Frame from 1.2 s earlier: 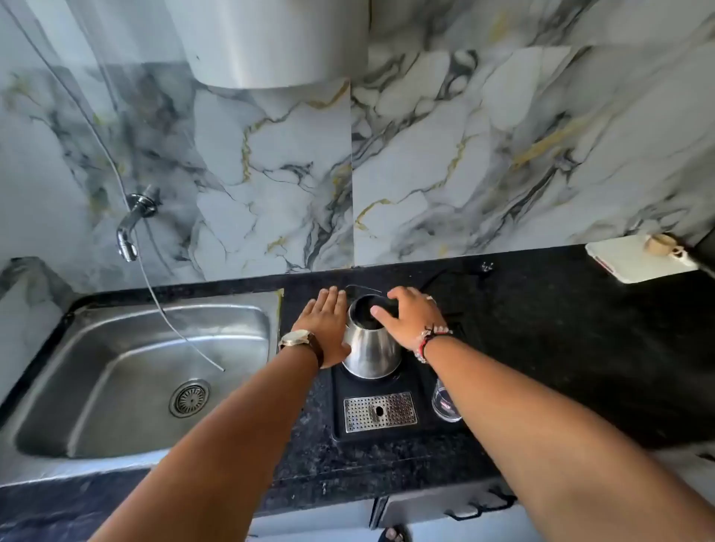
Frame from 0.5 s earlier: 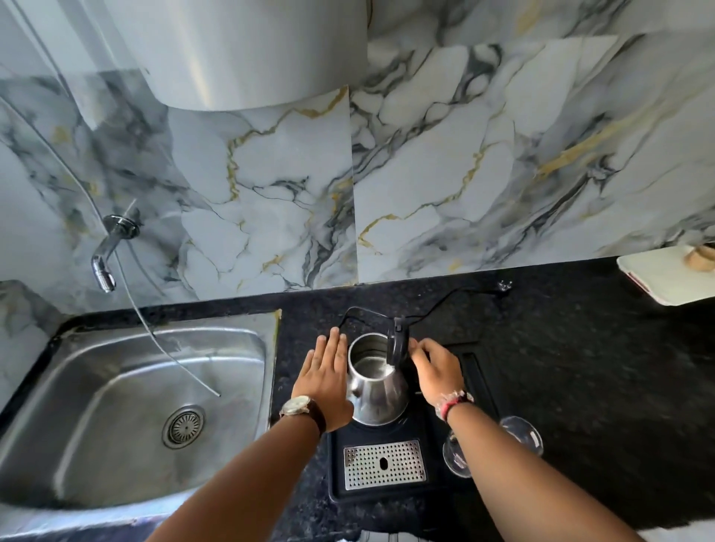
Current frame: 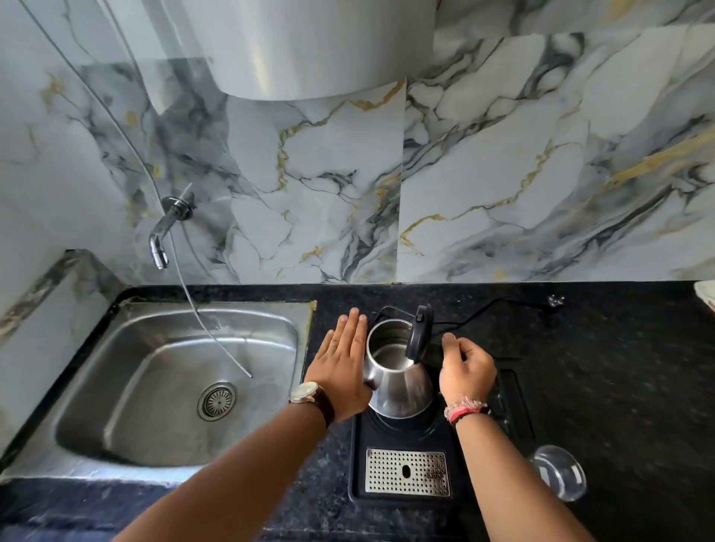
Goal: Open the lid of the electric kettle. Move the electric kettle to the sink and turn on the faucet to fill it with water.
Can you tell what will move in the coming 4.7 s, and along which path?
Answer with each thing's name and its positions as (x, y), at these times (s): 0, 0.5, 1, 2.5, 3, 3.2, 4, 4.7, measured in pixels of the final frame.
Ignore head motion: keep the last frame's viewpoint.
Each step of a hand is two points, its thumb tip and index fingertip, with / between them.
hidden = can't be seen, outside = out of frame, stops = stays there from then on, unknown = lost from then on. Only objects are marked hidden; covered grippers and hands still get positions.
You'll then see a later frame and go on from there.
stainless steel electric kettle with black lid: (399, 371) (274, 371) (177, 343) (174, 315) (177, 316) (176, 315) (169, 310) (176, 315)
left hand: (367, 380)/(360, 317) (253, 377)/(240, 319) (140, 328)/(148, 288) (159, 296)/(170, 284) (165, 301)/(171, 283) (163, 299)/(170, 282) (166, 249)/(160, 252) (179, 241)/(151, 242)
right hand: (448, 335)/(452, 369) (312, 324)/(321, 360) (212, 307)/(220, 332) (216, 286)/(213, 304) (216, 288)/(218, 307) (217, 287)/(218, 307) (206, 281)/(202, 298) (211, 285)/(211, 303)

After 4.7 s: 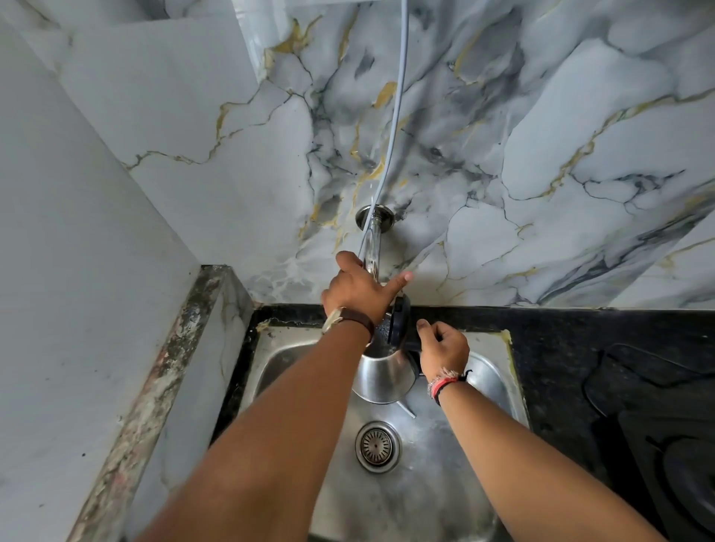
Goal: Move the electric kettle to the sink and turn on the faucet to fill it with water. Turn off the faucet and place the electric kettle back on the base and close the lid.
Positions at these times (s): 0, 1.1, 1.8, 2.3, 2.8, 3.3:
stainless steel electric kettle with black lid: (383, 364) (663, 488) outside outside outside outside
left hand: (408, 270)/(354, 269) (701, 506)/(606, 388) outside outside outside outside
right hand: (420, 322)/(430, 349) outside outside outside outside outside

